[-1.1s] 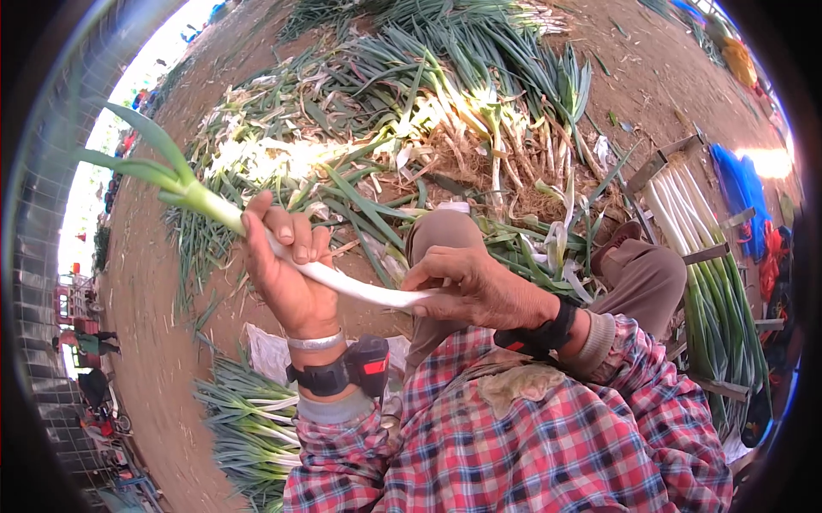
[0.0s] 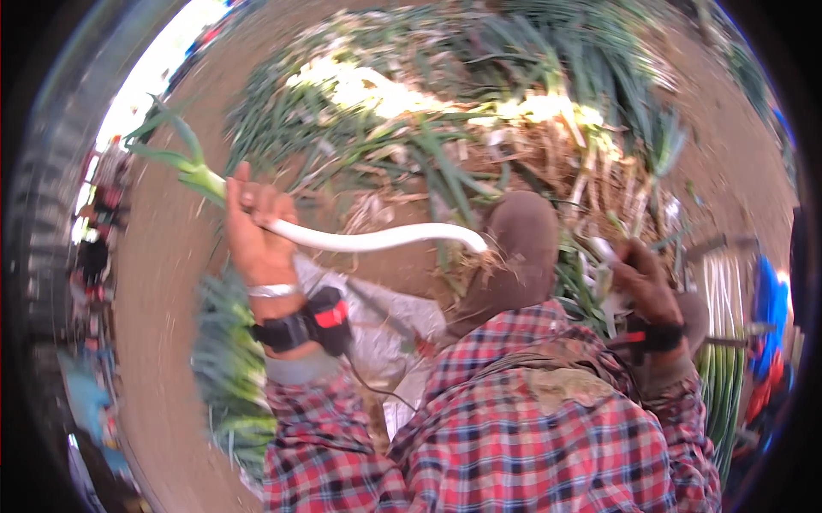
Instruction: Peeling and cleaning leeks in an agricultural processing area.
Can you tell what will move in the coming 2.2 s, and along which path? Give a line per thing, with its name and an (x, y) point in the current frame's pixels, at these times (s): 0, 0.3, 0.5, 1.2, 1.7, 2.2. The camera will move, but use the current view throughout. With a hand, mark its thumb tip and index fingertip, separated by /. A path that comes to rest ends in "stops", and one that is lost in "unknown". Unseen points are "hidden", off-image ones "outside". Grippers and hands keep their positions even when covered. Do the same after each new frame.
peeled leek with curved white stalk: (263, 221) (174, 361) hidden hidden hidden hidden
unpeeled leek with long green leaves: hidden hidden hidden (590, 150) (582, 107) (567, 118)
strip of whitish leek peel: (601, 250) (591, 245) (605, 225) hidden hidden hidden
left hand: (230, 187)/(250, 168) (145, 330)/(156, 324) (161, 362)/(165, 360) (583, 158)/(590, 166) (558, 125)/(561, 131) (587, 137)/(593, 136)
right hand: (609, 266)/(613, 264) (609, 250)/(613, 250) (618, 238)/(619, 232) (579, 193)/(581, 198) (587, 212)/(582, 207) (599, 193)/(602, 178)

